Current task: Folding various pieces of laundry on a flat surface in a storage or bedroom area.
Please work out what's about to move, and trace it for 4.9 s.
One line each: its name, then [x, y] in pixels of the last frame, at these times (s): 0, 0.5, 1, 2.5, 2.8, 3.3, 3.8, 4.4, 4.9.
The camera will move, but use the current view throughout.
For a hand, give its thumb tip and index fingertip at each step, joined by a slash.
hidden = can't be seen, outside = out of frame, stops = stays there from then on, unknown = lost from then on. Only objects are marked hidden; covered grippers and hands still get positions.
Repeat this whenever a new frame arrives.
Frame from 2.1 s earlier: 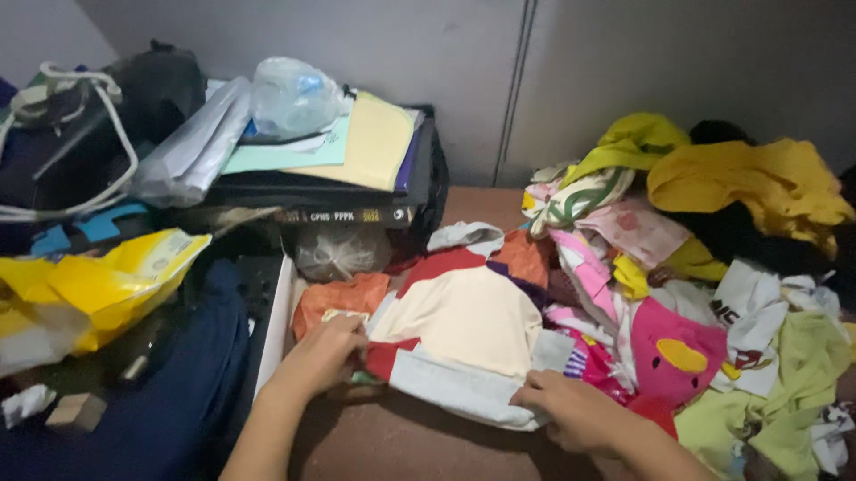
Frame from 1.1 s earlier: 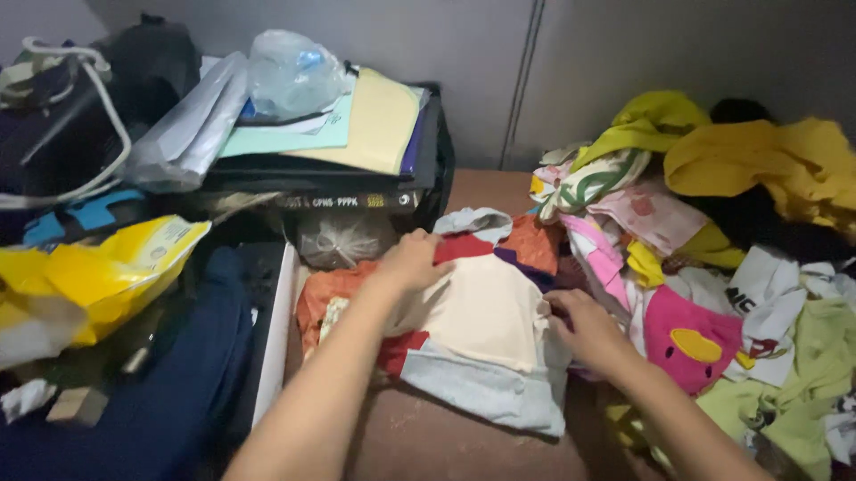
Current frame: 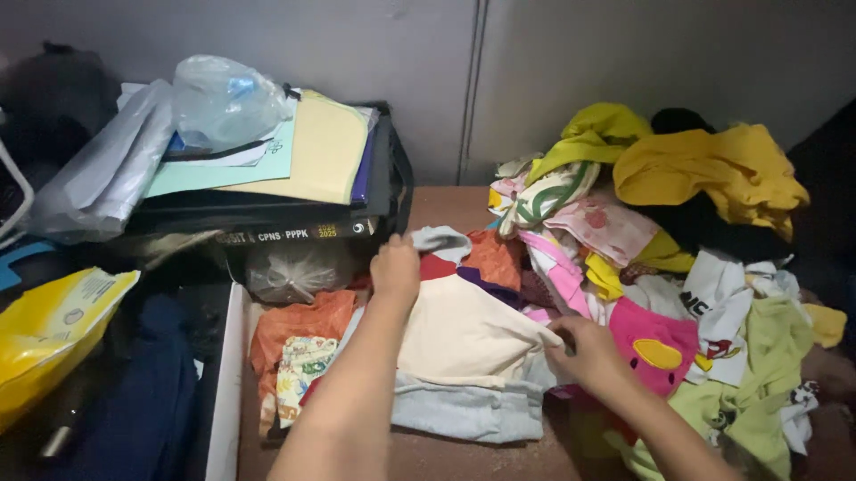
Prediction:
cream shirt with red and grey sleeves: [465, 341] [433, 346] [416, 381] [422, 384] [447, 381] [444, 386] [425, 376] [430, 368] [410, 380]
left hand: [410, 251]/[407, 245] [359, 238]/[362, 240] [334, 320]/[334, 309] [385, 362]/[380, 309] [390, 352]/[387, 328] [386, 338]/[373, 313] [496, 455]/[483, 399] [527, 430]/[489, 361] [443, 376]/[439, 369]
right hand: [550, 353]/[550, 331] [553, 368]/[549, 344] [542, 406]/[521, 397] [458, 375]/[446, 370] [521, 389]/[510, 380] [517, 413]/[530, 405] [517, 395]/[523, 359] [514, 361]/[520, 351] [493, 321]/[451, 343]

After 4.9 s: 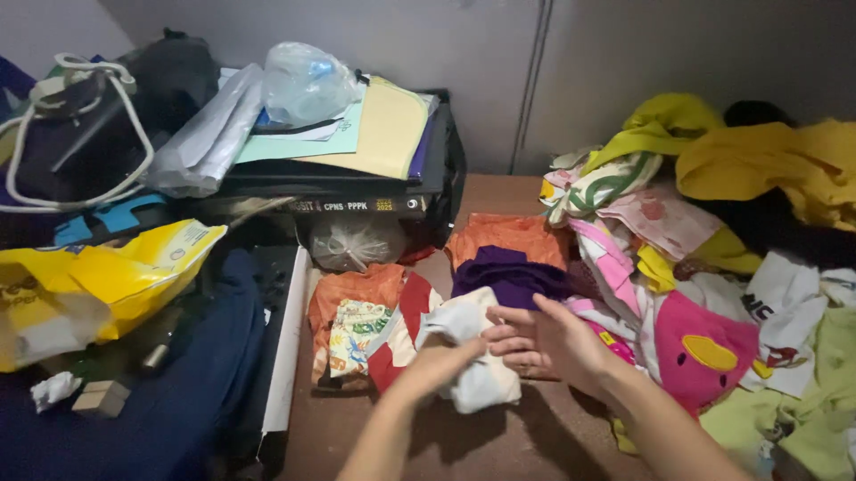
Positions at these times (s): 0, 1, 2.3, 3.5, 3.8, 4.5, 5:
cream shirt with red and grey sleeves: [452, 345] [449, 346] [409, 328] [359, 320] [359, 326] [354, 310] [354, 310]
left hand: [483, 344]/[479, 341] [408, 319]/[400, 329] [388, 322]/[389, 307] [346, 302]/[355, 301] [342, 311]/[309, 289] [449, 295]/[429, 255] [613, 280]/[613, 236]
right hand: [535, 297]/[493, 316] [468, 338]/[468, 319] [453, 323]/[446, 306] [391, 339]/[400, 296] [396, 360]/[404, 306] [473, 298]/[472, 276] [661, 271]/[659, 251]

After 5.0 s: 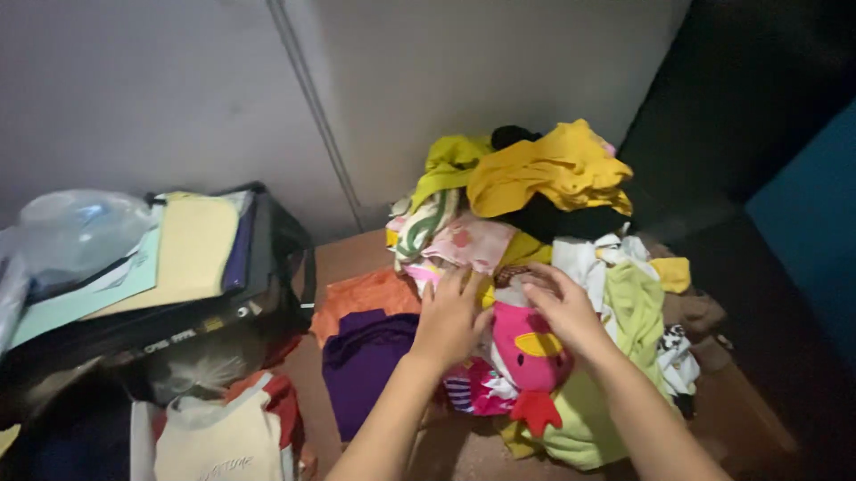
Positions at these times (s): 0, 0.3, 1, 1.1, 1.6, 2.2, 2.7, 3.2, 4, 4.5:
white Mickey Mouse pants: [583, 271] [612, 260] [591, 254] [587, 252] [545, 235] [455, 277] [408, 324] [391, 329] [268, 332] [286, 347]
left hand: [488, 311]/[478, 270] [518, 313]/[510, 274] [549, 295]/[539, 246] [557, 289]/[541, 239] [503, 218]/[517, 204] [329, 213]/[330, 197] [263, 248]/[244, 233] [401, 300]/[402, 249] [238, 277]/[232, 247] [274, 323]/[299, 287]
right hand: [530, 288]/[528, 269] [594, 295]/[614, 266] [602, 235]/[583, 233] [598, 231]/[571, 227] [563, 224]/[552, 208] [515, 228]/[504, 248] [464, 229]/[453, 227] [417, 262]/[403, 217] [428, 209]/[408, 191] [430, 242]/[405, 228]

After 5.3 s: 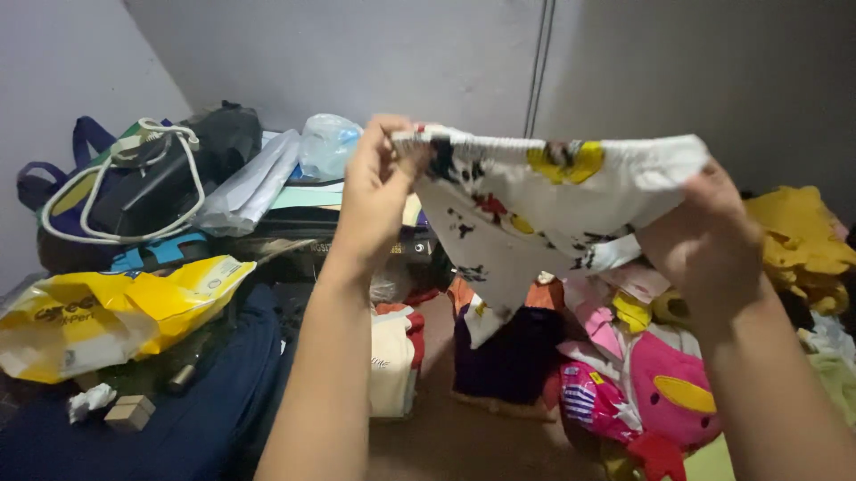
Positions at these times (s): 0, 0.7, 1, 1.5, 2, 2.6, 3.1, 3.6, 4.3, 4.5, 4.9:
white Mickey Mouse pants: [535, 214] [536, 270] [504, 275] [537, 158] [555, 189] [531, 286] [498, 285] [497, 273] [499, 264] [485, 295] [496, 307]
left hand: [418, 150]/[416, 137] [490, 195]/[490, 215] [481, 200]/[446, 193] [422, 128]/[429, 91] [402, 103]/[411, 66] [515, 252]/[484, 225] [515, 148]/[512, 155] [498, 109]/[498, 113] [411, 96]/[394, 89] [371, 148]/[349, 134] [349, 216]/[346, 203]
right hand: [655, 194]/[629, 166] [610, 207]/[602, 211] [572, 240]/[580, 235] [681, 117]/[686, 95] [672, 92]/[677, 53] [590, 155]/[562, 149] [565, 222]/[565, 222] [530, 319]/[534, 288] [631, 295]/[590, 298] [595, 332]/[596, 320] [599, 291]/[598, 290]

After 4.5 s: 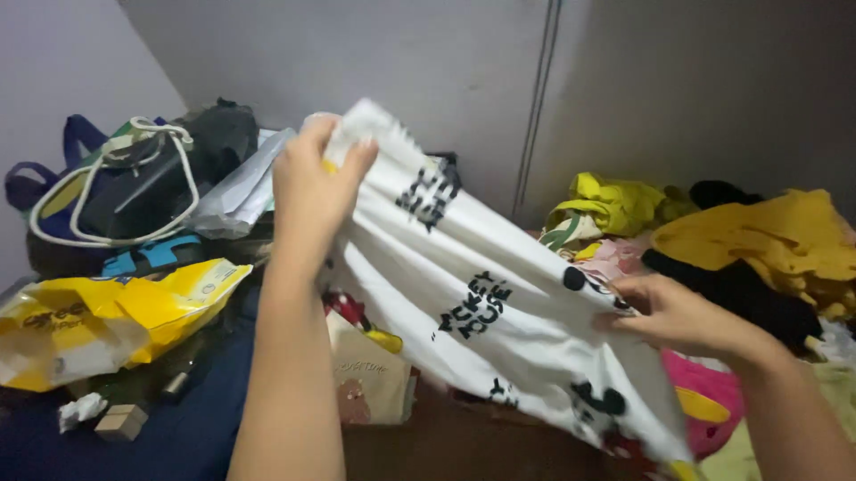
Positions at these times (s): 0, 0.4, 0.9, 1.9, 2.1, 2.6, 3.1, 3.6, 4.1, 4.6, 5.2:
white Mickey Mouse pants: [488, 294] [496, 305] [474, 310] [454, 358] [455, 362] [484, 356] [456, 377] [427, 384] [433, 389] [483, 370] [486, 369]
left hand: [371, 144]/[348, 130] [348, 214]/[345, 200] [300, 246]/[307, 239] [326, 312]/[290, 291] [339, 356]/[305, 344] [331, 337]/[298, 305] [345, 394]/[328, 396] [347, 371]/[341, 353] [358, 367]/[346, 347] [535, 380]/[496, 335] [449, 369]/[424, 354]
right hand: [598, 330]/[599, 317] [603, 289]/[601, 287] [595, 275]/[591, 278] [590, 391]/[621, 371] [595, 378]/[624, 359] [660, 320]/[676, 298] [592, 328]/[610, 298] [476, 400]/[473, 370] [528, 383]/[544, 378] [533, 369]/[520, 367] [517, 366]/[513, 353]

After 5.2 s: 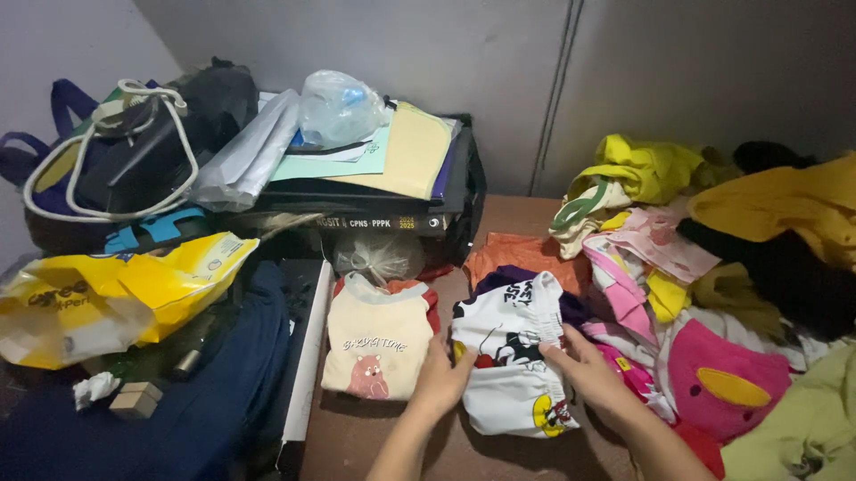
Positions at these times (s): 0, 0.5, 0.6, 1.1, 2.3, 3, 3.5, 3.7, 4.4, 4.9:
white Mickey Mouse pants: [512, 354] [544, 306] [544, 307] [538, 327] [638, 314] stops
olive-mustard garment: [738, 297] [738, 297] [738, 297] [738, 297] [752, 297] [688, 319] [611, 282] [588, 300] [607, 337] [582, 281]
left hand: [469, 348]/[442, 331] [502, 296]/[477, 258] [508, 298]/[478, 248] [516, 353]/[523, 298] [733, 345]/[733, 287] [675, 259]/[682, 253] [501, 185]/[513, 196] [434, 205]/[439, 201] [493, 330]/[472, 245] [454, 268]/[483, 225]
right hand: [542, 347]/[537, 332] [587, 301]/[586, 281] [585, 309]/[588, 292] [571, 336]/[587, 312] [765, 288]/[752, 290] [699, 355]/[693, 320] [669, 311]/[674, 305] [660, 320]/[656, 287] [600, 295]/[578, 273] [678, 237]/[643, 203]

